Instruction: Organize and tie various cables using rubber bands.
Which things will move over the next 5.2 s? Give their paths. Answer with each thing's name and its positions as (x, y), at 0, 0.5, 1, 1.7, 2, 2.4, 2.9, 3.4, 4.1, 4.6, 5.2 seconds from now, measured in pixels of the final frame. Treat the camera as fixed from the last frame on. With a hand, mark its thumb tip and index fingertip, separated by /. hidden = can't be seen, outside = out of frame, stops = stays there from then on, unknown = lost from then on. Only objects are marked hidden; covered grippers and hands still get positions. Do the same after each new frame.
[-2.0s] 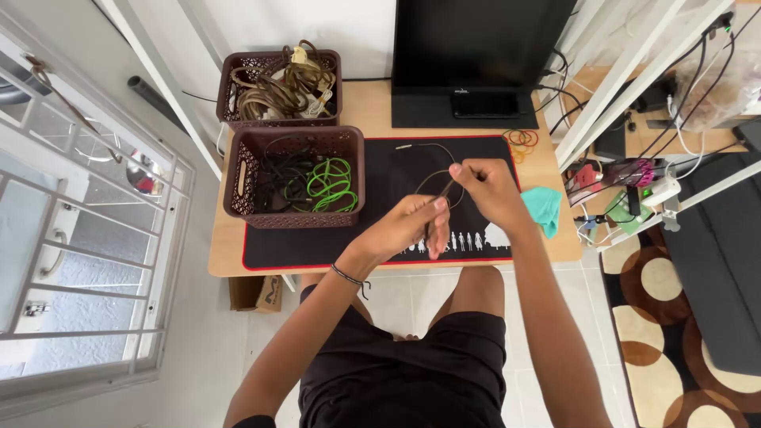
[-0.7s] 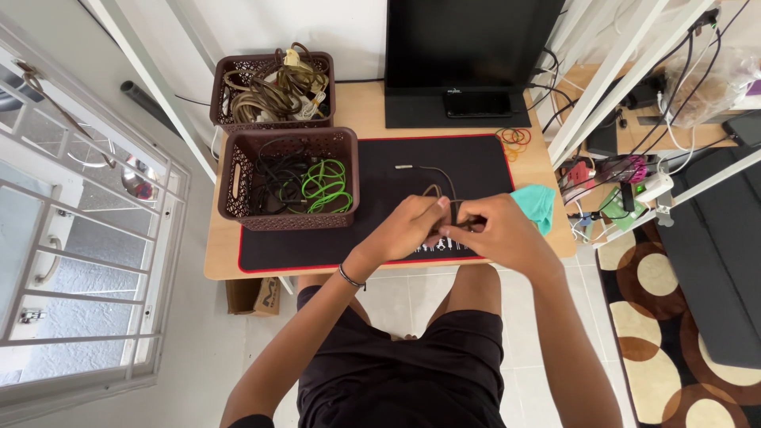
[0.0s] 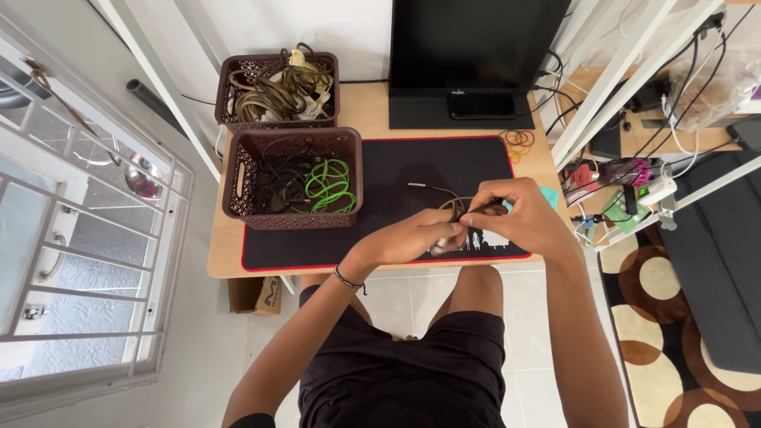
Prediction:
brown braided cable: (457, 210) (442, 193) (424, 167) (459, 229) (447, 190) (427, 161) (455, 196) (457, 240) (434, 175) (439, 195) (456, 232)
left hand: (459, 225)/(455, 243) (445, 188)/(457, 204) (441, 173)/(454, 174) (456, 242)/(437, 257) (438, 175)/(437, 201) (429, 153)/(449, 163) (475, 212)/(458, 221) (456, 230)/(432, 254) (435, 173)/(453, 173) (459, 210)/(467, 198) (459, 228)/(451, 248)
right hand: (466, 220)/(473, 219) (467, 177)/(454, 195) (436, 228)/(443, 234) (479, 220)/(502, 219) (471, 191)/(465, 212) (447, 216)/(442, 235) (464, 243)/(466, 246) (495, 220)/(513, 233) (451, 217)/(440, 231) (452, 243)/(453, 242) (475, 225)/(481, 231)

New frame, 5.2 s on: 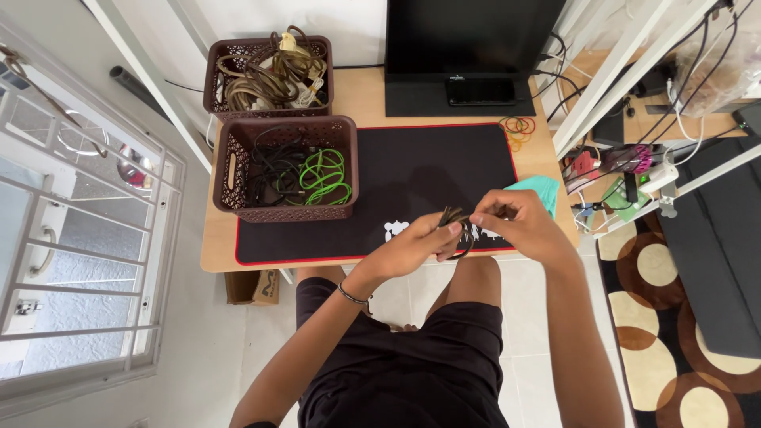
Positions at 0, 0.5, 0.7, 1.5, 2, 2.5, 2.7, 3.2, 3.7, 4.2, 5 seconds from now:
brown braided cable: (454, 226) (444, 205) (446, 212) (442, 207) (438, 213) (443, 214) (455, 215) (444, 227) (449, 207) (438, 180) (428, 177)
left hand: (458, 223)/(450, 243) (435, 186)/(430, 212) (439, 199)/(440, 226) (444, 206)/(446, 192) (453, 232)/(439, 194) (432, 230)/(438, 194) (433, 239)/(446, 204) (458, 239)/(451, 235) (460, 217)/(452, 220) (441, 191)/(432, 200) (432, 189)/(423, 199)
right hand: (474, 219)/(480, 224) (453, 210)/(444, 183) (460, 208)/(444, 198) (453, 206)/(444, 206) (457, 205)/(445, 191) (449, 195)/(446, 203) (455, 200)/(455, 220) (465, 208)/(457, 216) (459, 180)/(456, 191) (483, 127)/(481, 129) (537, 123)/(541, 118)

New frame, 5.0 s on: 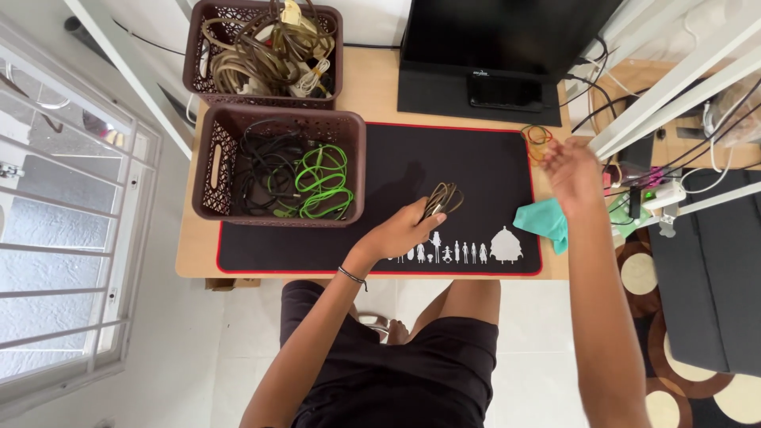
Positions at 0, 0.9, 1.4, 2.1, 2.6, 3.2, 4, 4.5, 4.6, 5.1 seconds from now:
brown braided cable: (441, 201) (464, 242) (445, 226) (462, 248) (462, 255) (432, 231) (450, 239) (438, 250) (437, 250) (445, 259)
red rubber band: (549, 152) (458, 251) (460, 242) (464, 251) (456, 253) (432, 243) (455, 250) (441, 249) stops
left hand: (444, 215)/(432, 223) (451, 260)/(437, 251) (446, 244)/(441, 245) (441, 254)/(435, 253) (441, 263)/(434, 258) (434, 248)/(422, 243) (432, 253)/(432, 231) (413, 259)/(424, 239) (412, 258)/(423, 240) (417, 264)/(427, 249)
right hand: (564, 147)/(570, 143) (446, 262)/(451, 238) (489, 266)/(489, 265) (484, 241)/(463, 233) (442, 253)/(455, 247) (445, 261)/(445, 256) (488, 239)/(460, 228) (449, 244)/(446, 232) (446, 244)/(442, 233) (458, 241)/(448, 239)

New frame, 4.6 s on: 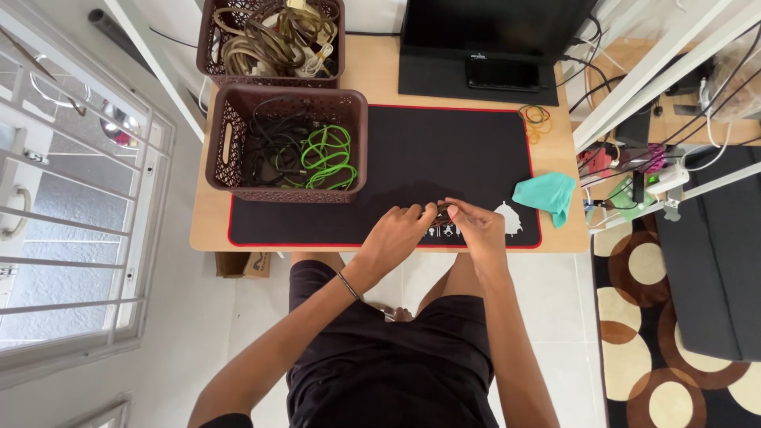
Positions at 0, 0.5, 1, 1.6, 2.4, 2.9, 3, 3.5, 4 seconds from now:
brown braided cable: (441, 214) (449, 223) (438, 220) (446, 197) (442, 169) (442, 167) (444, 163) (441, 151) (310, 47)
red rubber band: (444, 213) (444, 215) (444, 218) (454, 197) (444, 169) (443, 167) (445, 163) (438, 151) (311, 45)
left hand: (417, 223)/(427, 205) (422, 229)/(431, 214) (452, 226)/(453, 205) (432, 208)/(435, 179) (421, 168)/(421, 150) (414, 153)/(414, 148) (424, 157)/(427, 157) (418, 157)/(420, 142) (310, 55)/(300, 39)
right hand: (449, 206)/(446, 199) (461, 204)/(452, 204) (457, 211)/(454, 198) (473, 196)/(469, 186) (465, 167)/(464, 154) (459, 172)/(459, 160) (460, 170)/(461, 160) (470, 163)/(468, 147) (471, 191)/(465, 193)

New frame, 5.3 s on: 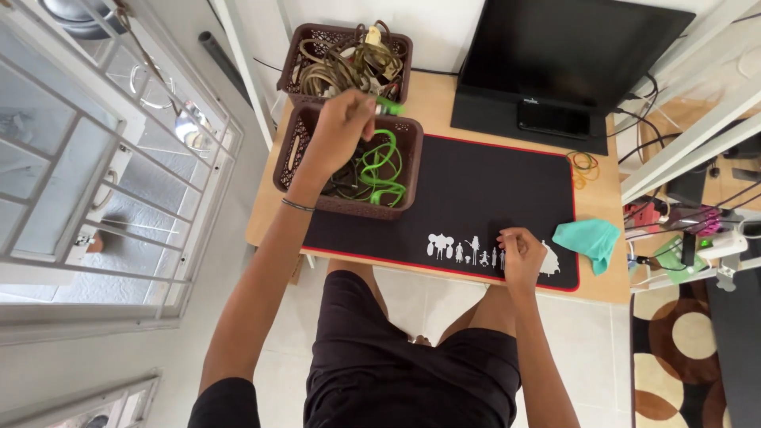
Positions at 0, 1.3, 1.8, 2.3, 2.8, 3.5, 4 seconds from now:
flat bright green cable: (382, 160) (429, 108) (493, 169) (509, 233) (500, 269) (454, 199) (472, 198)
left hand: (373, 102)/(373, 118) outside/(1, 41) (236, 90)/(249, 93) (316, 147)/(314, 183) (296, 328)/(306, 332) (360, 302)/(385, 330) (437, 304)/(442, 316)
right hand: (509, 232)/(500, 233) (730, 150)/(671, 145) (690, 248)/(680, 265) outside outside (563, 179)/(558, 186) (523, 237)/(508, 199)

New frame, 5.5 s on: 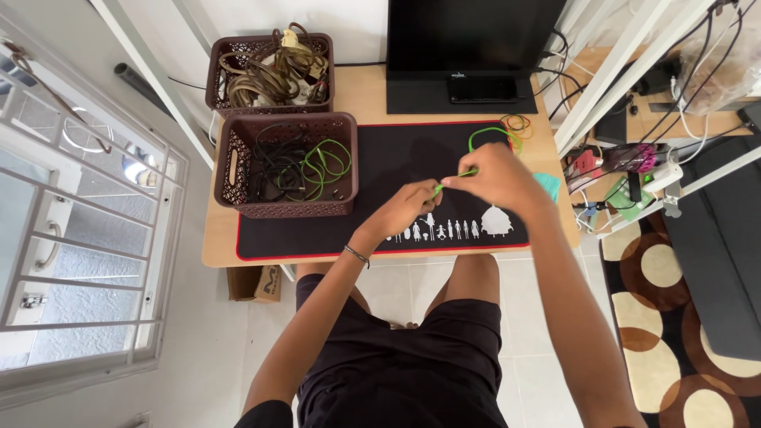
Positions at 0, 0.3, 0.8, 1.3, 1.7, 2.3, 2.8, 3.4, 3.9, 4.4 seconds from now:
flat bright green cable: (458, 177) (454, 159) (445, 179) (421, 193) (436, 167) (424, 176) (415, 182) (452, 171) (420, 158) (429, 173)
left hand: (430, 193)/(432, 207) (431, 179)/(431, 197) (409, 141)/(425, 145) (393, 133)/(404, 139) (418, 167)/(420, 188) (404, 143)/(414, 150) (412, 135)/(424, 135) (436, 161)/(443, 180) (412, 129)/(424, 139) (428, 163)/(432, 169)
right hand: (446, 184)/(466, 184) (443, 156)/(454, 167) (425, 165)/(423, 185) (416, 204)/(432, 217) (442, 162)/(462, 172) (426, 162)/(427, 183) (419, 198)/(421, 217) (441, 142)/(451, 164) (422, 170)/(424, 187) (433, 204)/(436, 212)

